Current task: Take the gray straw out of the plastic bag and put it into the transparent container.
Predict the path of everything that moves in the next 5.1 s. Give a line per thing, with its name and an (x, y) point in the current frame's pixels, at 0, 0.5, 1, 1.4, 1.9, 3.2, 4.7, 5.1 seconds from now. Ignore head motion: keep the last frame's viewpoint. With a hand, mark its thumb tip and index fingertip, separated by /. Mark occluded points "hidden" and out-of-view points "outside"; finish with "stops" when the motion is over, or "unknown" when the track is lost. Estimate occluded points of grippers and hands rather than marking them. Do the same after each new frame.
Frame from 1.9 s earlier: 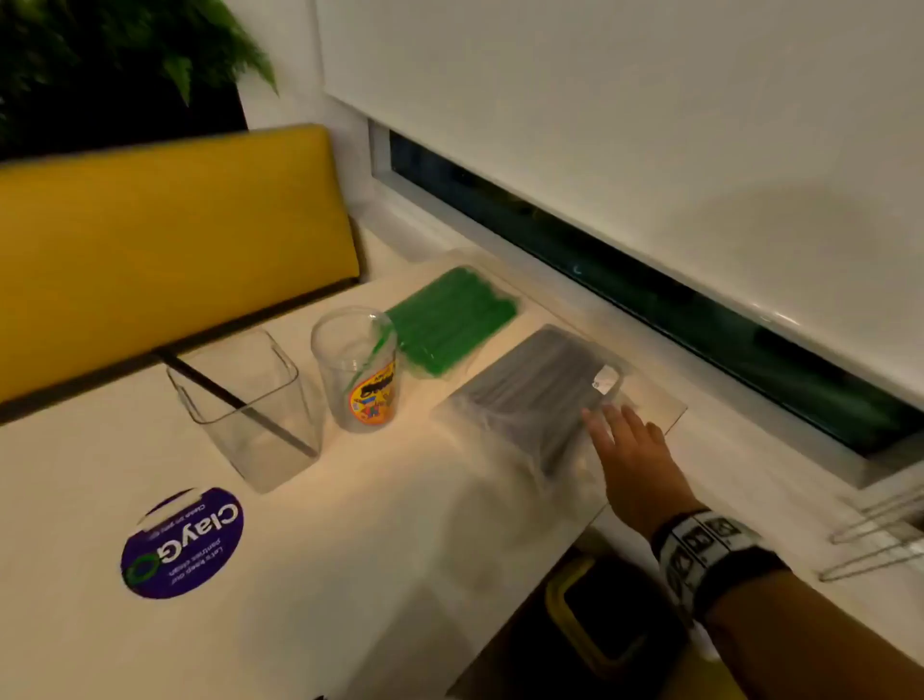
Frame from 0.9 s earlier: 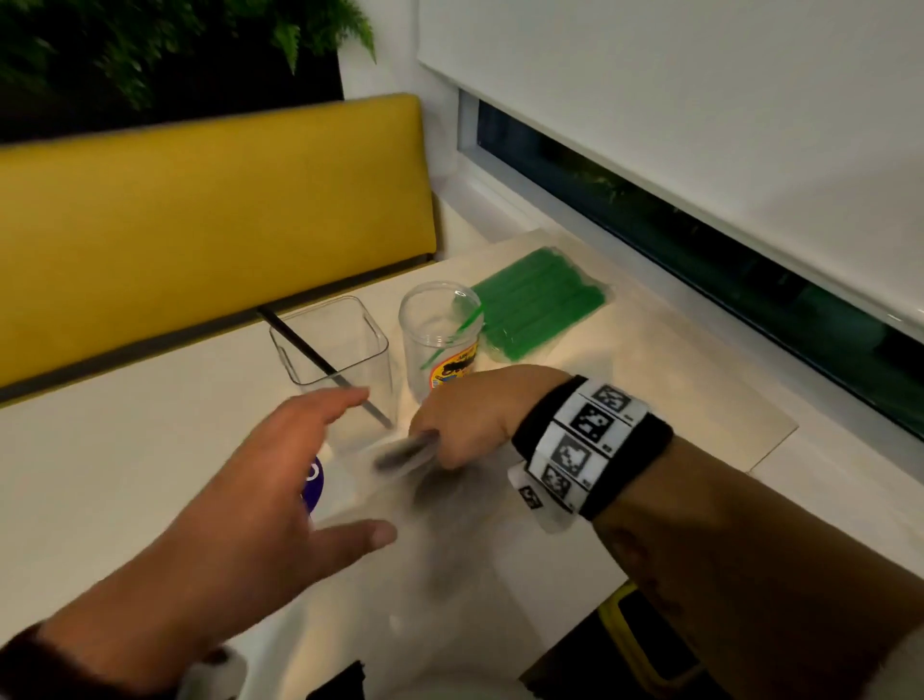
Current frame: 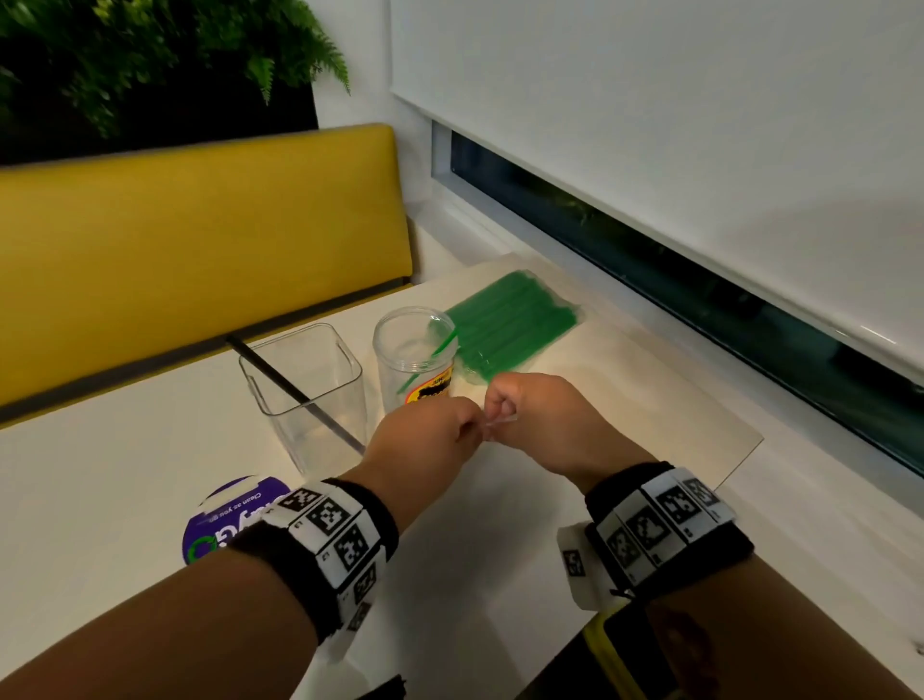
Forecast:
translucent white plastic bag: (469, 541) (463, 526) (486, 540) (481, 535) (478, 493) (486, 465) (461, 502) (442, 550)
bundle of gray straws: hidden hidden hidden hidden hidden hidden (445, 488) (426, 452)
left hand: (482, 424)/(481, 428) (376, 525)/(368, 535) (449, 491)/(458, 499) (467, 463)/(452, 472) (447, 417)/(463, 420) (443, 475)/(448, 455) (386, 492)/(429, 459) (396, 474)/(405, 460)
right hand: (483, 433)/(490, 423) (546, 414)/(549, 422) (468, 462)/(484, 459) (472, 485)/(476, 475) (571, 484)/(585, 456) (483, 499)/(504, 520) (442, 497)/(439, 477) (404, 501)/(396, 472)

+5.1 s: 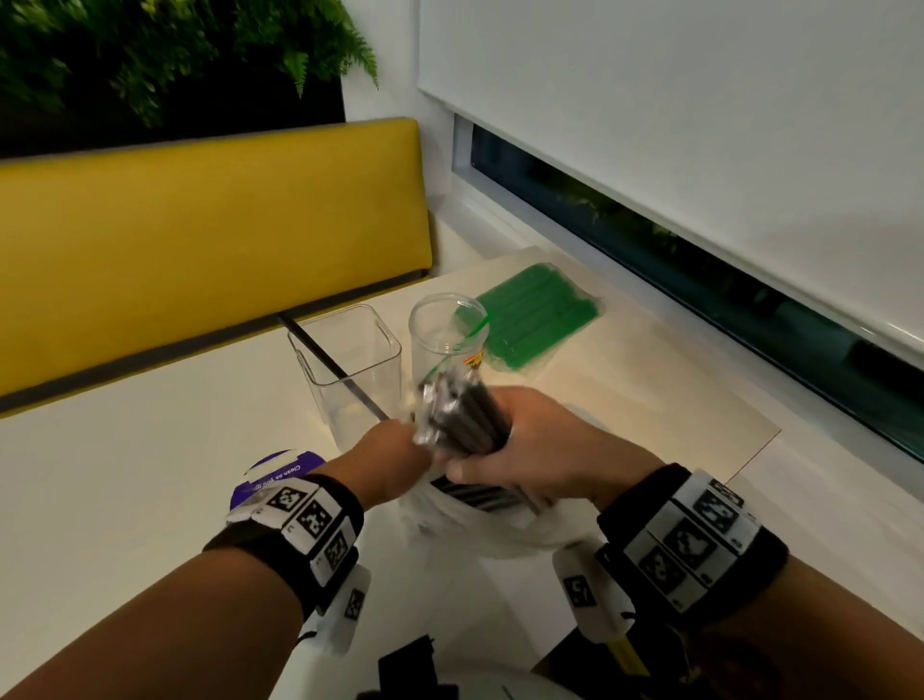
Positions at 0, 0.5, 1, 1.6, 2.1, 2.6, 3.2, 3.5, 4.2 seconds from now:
translucent white plastic bag: (484, 512) (435, 496) (435, 496) (435, 496) (535, 474) (543, 472) (526, 470) (503, 510) (488, 522)
bundle of gray straws: (469, 423) (424, 209) (348, 340) (342, 351) stops
bundle of gray straws: hidden hidden hidden hidden hidden hidden (475, 519) (479, 449) (454, 191)
left hand: (434, 447)/(440, 436) (370, 382)/(245, 328) (368, 381)/(321, 323) (385, 431)/(364, 439) (511, 483)/(468, 464) (477, 499)/(481, 487) (452, 500)/(471, 474) (425, 492)/(459, 459) (353, 365)/(243, 333)
right hand: (452, 465)/(444, 439) (372, 177)/(388, 165) (314, 336)/(377, 243) (413, 293)/(402, 285) (494, 511)/(488, 496) (475, 536)/(469, 489) (465, 516)/(455, 500) (477, 485)/(473, 462) (416, 152)/(436, 136)

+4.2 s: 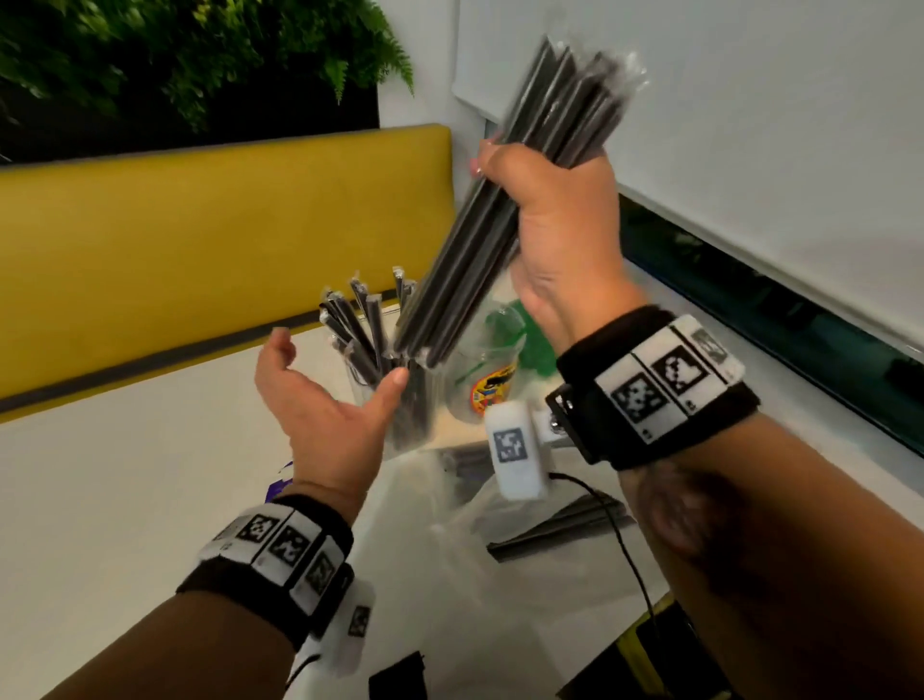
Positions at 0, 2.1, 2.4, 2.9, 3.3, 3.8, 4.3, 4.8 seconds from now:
translucent white plastic bag: (527, 534) (592, 487) (604, 486) (572, 483) (579, 483) (579, 489) (558, 524) (546, 530)
bundle of gray straws: hidden hidden hidden hidden (514, 504) (517, 518) (533, 473) (516, 447)
left hand: (396, 370)/(290, 335) (566, 528)/(540, 484) (543, 482)/(541, 472) (504, 498)/(496, 461) (493, 477)/(498, 470) (483, 515)/(491, 450) (485, 493)/(501, 463) (464, 459)/(470, 455)
right hand: (478, 163)/(498, 147) (590, 544)/(609, 566) (555, 510)/(541, 499) (515, 529)/(510, 507) (513, 507)/(508, 486) (544, 513)/(536, 496) (555, 512)/(542, 476) (523, 493)/(507, 452)

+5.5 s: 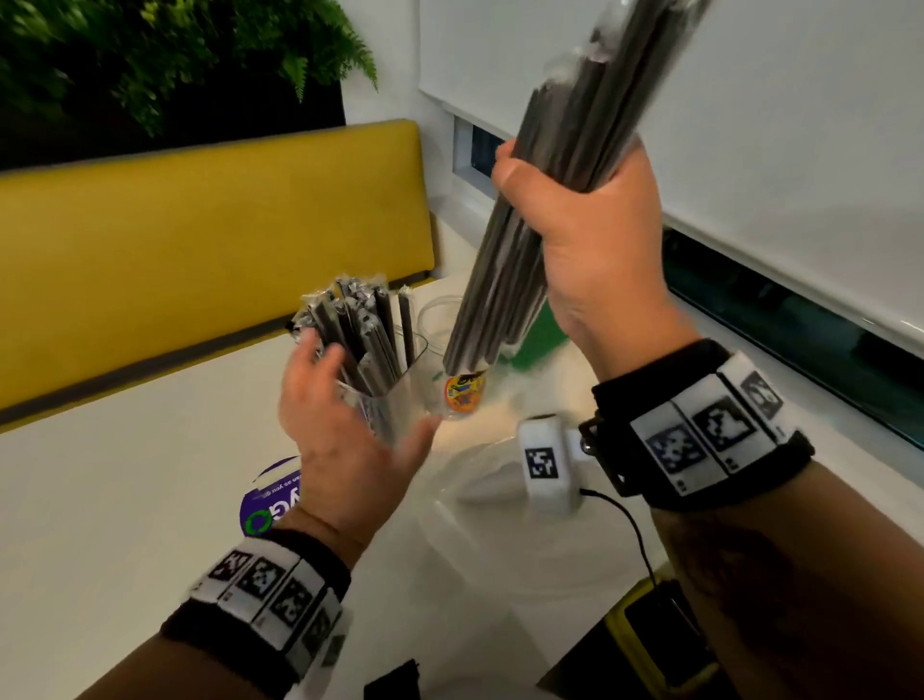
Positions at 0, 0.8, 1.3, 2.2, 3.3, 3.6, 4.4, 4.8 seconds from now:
translucent white plastic bag: (505, 527) (505, 527) (505, 527) (505, 527) (574, 481) (575, 482) (573, 463) (568, 453)
bundle of gray straws: (560, 180) (415, 235) (377, 271) hidden hidden hidden hidden hidden
left hand: (434, 406)/(335, 339) (403, 372)/(307, 305) (401, 366)/(325, 308) (393, 367)/(318, 299) (483, 499)/(493, 474) (489, 454)/(491, 444) (495, 429)/(502, 427) (530, 463)/(509, 445)
right hand: (492, 163)/(533, 131) (379, 220)/(407, 205) (341, 280)/(369, 257) (337, 340)/(337, 284) (515, 508)/(499, 481) (515, 570)/(501, 501) (522, 500)/(527, 448) (535, 493)/(525, 445)

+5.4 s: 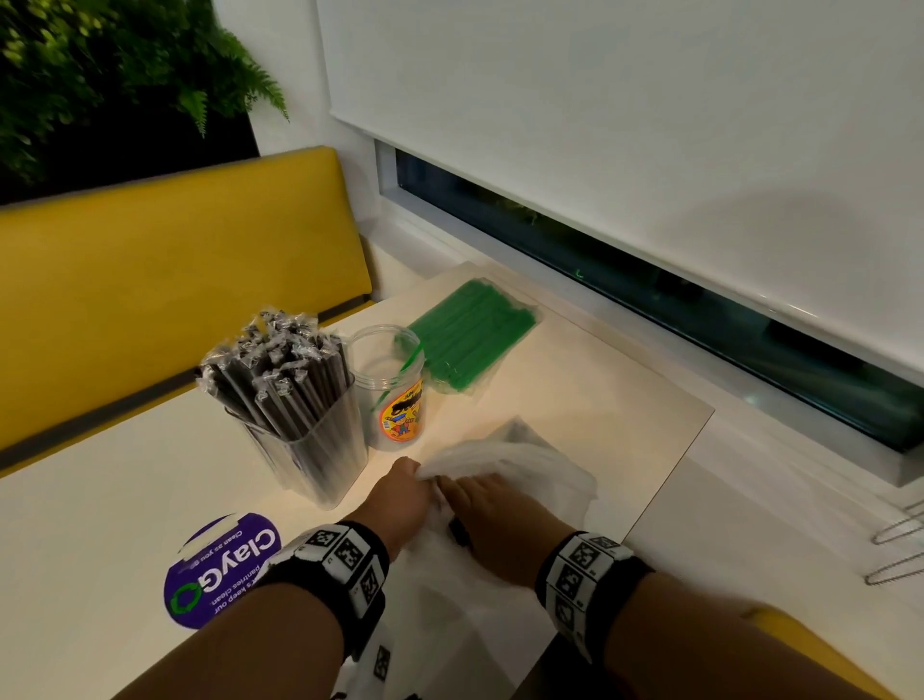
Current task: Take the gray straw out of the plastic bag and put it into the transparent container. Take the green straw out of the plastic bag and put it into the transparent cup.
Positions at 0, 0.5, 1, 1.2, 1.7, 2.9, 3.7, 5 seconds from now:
translucent white plastic bag: (498, 483) (500, 513) (490, 523) (486, 501) (426, 570) (426, 570) (557, 477) (571, 459)
bundle of gray straws: hidden (469, 502) (433, 501) (453, 375) (336, 269) hidden hidden hidden
left hand: (434, 479)/(435, 478) (411, 507)/(415, 501) (411, 499)/(413, 492) (433, 486)/(412, 449) (337, 393)/(159, 359) (326, 415)/(193, 363) (541, 542)/(549, 527) (555, 442)/(501, 363)
right hand: (461, 529)/(442, 481) (479, 491)/(466, 482) (418, 522)/(411, 509) (407, 361)/(411, 374) (287, 230)/(294, 238) (240, 381)/(252, 303) (585, 446)/(606, 425) (605, 444)/(608, 427)

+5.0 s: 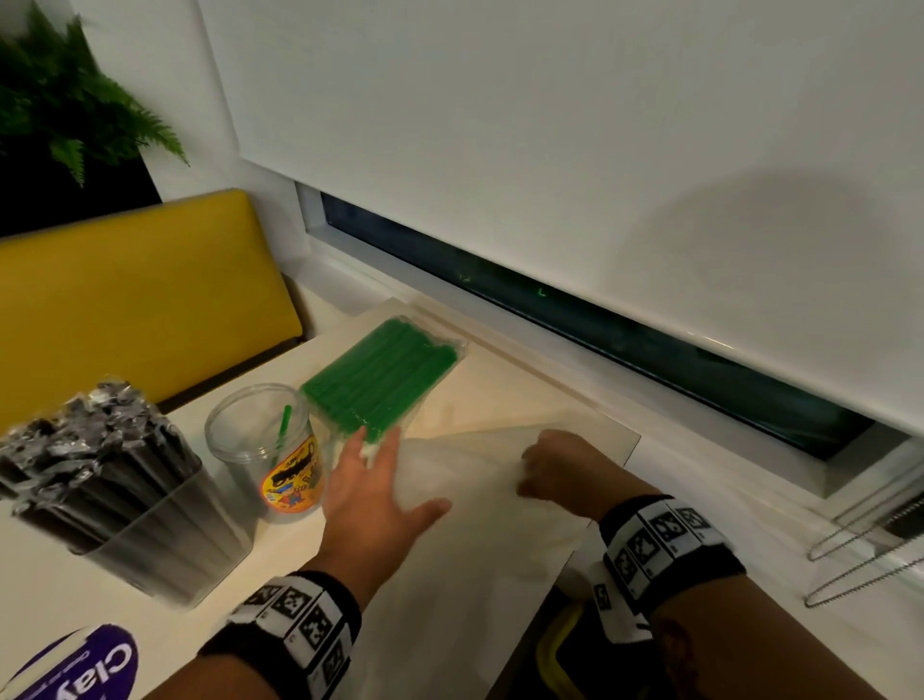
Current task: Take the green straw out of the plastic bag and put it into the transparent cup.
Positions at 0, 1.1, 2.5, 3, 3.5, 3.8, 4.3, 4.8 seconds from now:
translucent white plastic bag: (469, 520) (465, 508) (558, 396) (554, 397) (469, 543) (476, 696) stops
bag of green straws: (381, 377) (381, 377) (411, 400) (418, 437) (360, 553) (324, 609) outside outside
left hand: (454, 500)/(393, 416) (485, 503)/(429, 413) (437, 460)/(429, 435) (459, 469)/(443, 460) (398, 598)/(388, 578) (324, 646)/(341, 603) (293, 583)/(298, 547) (348, 622)/(340, 621)
right hand: (516, 493)/(522, 471) (480, 517)/(446, 486) (543, 457)/(552, 405) (547, 451)/(567, 396) (511, 585)/(532, 535) (402, 677)/(431, 608) (323, 652)/(291, 642) (284, 682)/(324, 599)

